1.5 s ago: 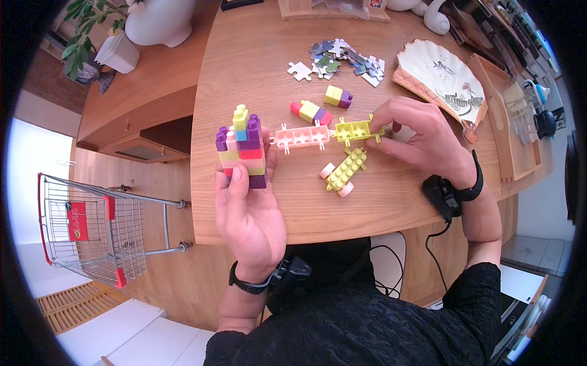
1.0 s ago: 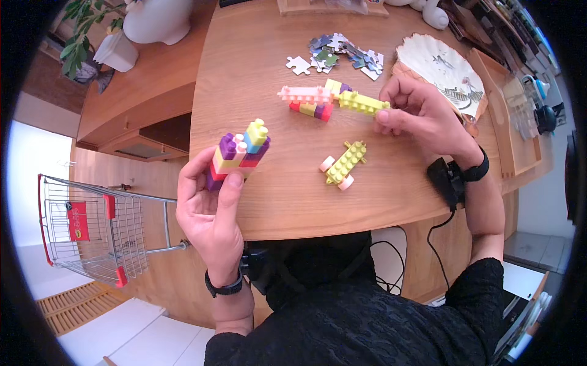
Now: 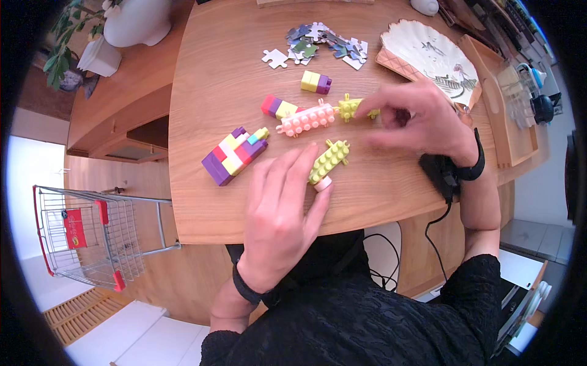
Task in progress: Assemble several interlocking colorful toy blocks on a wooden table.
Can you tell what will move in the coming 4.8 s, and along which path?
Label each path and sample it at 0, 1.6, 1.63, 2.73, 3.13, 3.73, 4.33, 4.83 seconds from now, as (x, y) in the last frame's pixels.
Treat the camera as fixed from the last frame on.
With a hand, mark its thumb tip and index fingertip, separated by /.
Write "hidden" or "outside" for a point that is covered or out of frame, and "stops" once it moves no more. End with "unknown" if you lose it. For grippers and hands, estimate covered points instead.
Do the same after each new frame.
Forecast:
pink studded train base: (307, 120) (346, 144) (344, 141) (338, 138) (335, 152) (342, 159) (339, 118) (352, 87)
yellow-green train base without wheels: (355, 109) (380, 127) (379, 125) (376, 186) (371, 193) (364, 200) (375, 186) (381, 167)
yellow-green train base with pink wheels: (328, 162) (288, 178) (286, 174) (308, 161) (320, 169) (324, 169) (297, 160) (299, 161)
left hand: (322, 186)/(313, 147) (286, 193)/(278, 158) (281, 190)/(273, 153) (307, 174)/(305, 146) (324, 189)/(311, 150) (331, 193)/(319, 160) (282, 168)/(293, 135) (279, 165)/(303, 132)
right hand: (369, 131)/(364, 102) (366, 147)/(362, 129) (366, 145)/(362, 127) (363, 154)/(341, 143) (357, 175)/(350, 147) (358, 183)/(347, 150) (358, 135)/(339, 127) (372, 111)/(352, 90)

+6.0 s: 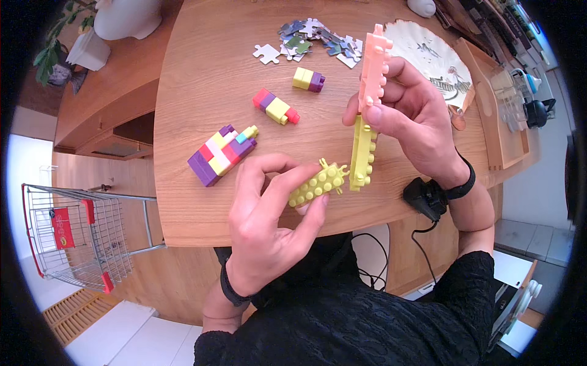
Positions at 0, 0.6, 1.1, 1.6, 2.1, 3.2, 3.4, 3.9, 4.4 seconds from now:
pink studded train base: (373, 70) (372, 69) (367, 75) (327, 181) (291, 172) (358, 81) (357, 73) (346, 63) (345, 72)
yellow-green train base without wheels: (362, 154) (360, 151) (358, 153) (365, 218) (349, 188) (394, 142) (385, 140) (380, 138) (375, 141)
yellow-green train base with pink wheels: (316, 184) (313, 188) (314, 186) (309, 194) (320, 180) (320, 180) (320, 180) (313, 182) (315, 183)
left hand: (316, 195)/(312, 170) (308, 200)/(305, 173) (307, 198)/(305, 174) (329, 204)/(293, 145) (280, 186)/(264, 155) (321, 207)/(300, 143) (315, 205)/(306, 150) (310, 201)/(303, 161) (310, 199)/(306, 159)
right hand: (366, 112)/(363, 77) (363, 116)/(366, 74) (363, 128)/(359, 80) (357, 239)/(337, 181) (359, 215)/(349, 167) (377, 104)/(355, 80) (374, 95)/(352, 78) (357, 91)/(361, 76) (355, 95)/(363, 77)

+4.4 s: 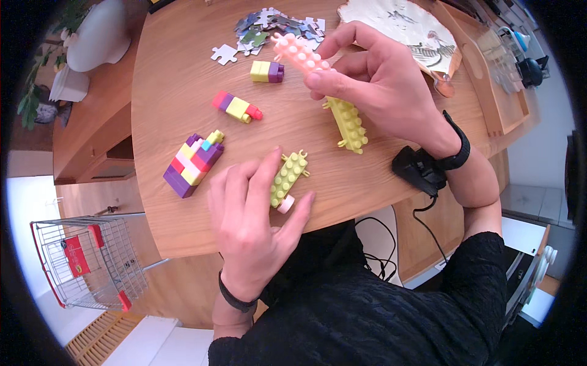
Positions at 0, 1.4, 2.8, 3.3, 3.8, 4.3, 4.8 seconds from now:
yellow-green train base without wheels: (348, 124) (332, 143) (330, 164) (330, 163) (325, 159) (325, 166) (330, 164)
yellow-green train base with pink wheels: (287, 179) (264, 191) (265, 190) (270, 186) (271, 183) (271, 184) (264, 185)
left hand: (291, 195)/(276, 156) (272, 200)/(257, 164) (271, 201)/(264, 168) (274, 201)/(271, 169) (273, 197)/(276, 164) (275, 200)/(273, 164) (265, 197)/(254, 166)
right hand: (315, 78)/(324, 57) (355, 139)/(337, 125) (348, 163)/(322, 145) (346, 164)/(329, 146) (332, 171)/(312, 143) (333, 170)/(311, 149) (337, 181)/(314, 150)

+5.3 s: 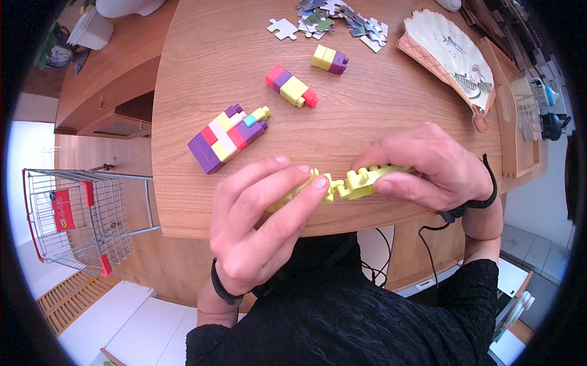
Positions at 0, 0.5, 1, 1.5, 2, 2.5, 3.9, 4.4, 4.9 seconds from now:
yellow-green train base without wheels: (374, 179) (380, 181) (375, 183) (369, 198) (365, 200) (366, 198) (352, 159) stops
yellow-green train base with pink wheels: (309, 188) (317, 197) (310, 193) (308, 216) (309, 215) (308, 218) (306, 179) (295, 186) (296, 190)
left hand: (302, 202)/(321, 179) (308, 205)/(324, 185) (305, 203)/(319, 171) (320, 220)/(327, 182) (325, 212)/(321, 187) (328, 213)/(325, 188) (303, 197)/(298, 165) (290, 206)/(266, 163) (286, 210)/(258, 173)
right hand: (375, 190)/(363, 166) (381, 194)/(364, 173) (370, 195)/(358, 161) (370, 210)/(356, 175) (364, 218)/(351, 178) (363, 214)/(351, 176) (411, 157)/(391, 121) (419, 151)/(400, 118) (423, 143)/(406, 106)

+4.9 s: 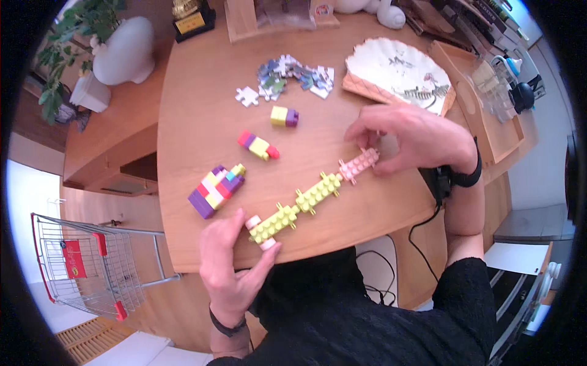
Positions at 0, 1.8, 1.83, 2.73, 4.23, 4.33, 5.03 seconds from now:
large multicolored block stack: (216, 190) (216, 190) (216, 190) (219, 159) stops
pink studded train base: (359, 165) (345, 171) (345, 171) (351, 163) (342, 175) (345, 174) (353, 164)
yellow-green train base without wheels: (318, 192) (315, 187) (315, 187) (305, 188) (307, 195) stops
left hand: (272, 243)/(242, 215) (226, 222)/(195, 184) (227, 220)/(199, 181) (201, 190)/(197, 154) (295, 223)/(290, 197) (298, 223)/(292, 198) (270, 233)/(259, 210)
right hand: (382, 164)/(358, 137) (335, 164)/(319, 123) (334, 163)/(315, 120) (371, 170)/(347, 149) (361, 175)/(356, 161) (364, 173)/(362, 160) (379, 166)/(365, 144)

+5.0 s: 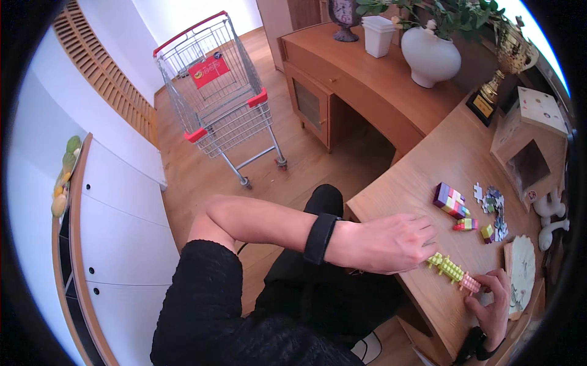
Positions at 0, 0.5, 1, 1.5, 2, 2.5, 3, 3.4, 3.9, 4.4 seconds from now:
large multicolored block stack: (450, 200) (450, 200) (450, 200) (450, 200) (450, 200) (450, 200) (450, 200) (450, 200) (450, 200) (443, 214)
pink studded train base: (470, 284) (468, 277) (468, 282) (466, 282) (498, 237) (501, 176) (499, 182) (505, 184) stops
yellow-green train base without wheels: (449, 268) (450, 260) (451, 265) (449, 266) (486, 212) (488, 159) (487, 162) stops
yellow-green train base with pink wheels: hidden (426, 240) (426, 246) (422, 246) (456, 180) (466, 138) (467, 140) (469, 143) (478, 146) (478, 146)
short yellow and purple block stack: (488, 234) (488, 234) (488, 234) (488, 234) (488, 234) (488, 234) (488, 234) (488, 234) (488, 234) (482, 258)
left hand: (415, 261)/(430, 245) (403, 243)/(430, 221) (402, 247)/(431, 218) (401, 251)/(425, 223) (436, 183)/(458, 152) (459, 140)/(465, 121) (461, 142)/(467, 124) (461, 144)/(467, 124) (453, 184)/(470, 150) (423, 215)/(451, 203)
right hand: (469, 302)/(481, 282) (464, 297)/(478, 274) (465, 300)/(477, 283) (468, 294)/(474, 284) (499, 253)/(508, 242) (505, 184)/(509, 182) (504, 192)/(507, 185) (514, 192)/(518, 180) (486, 255)/(502, 232) (476, 267)/(485, 257)

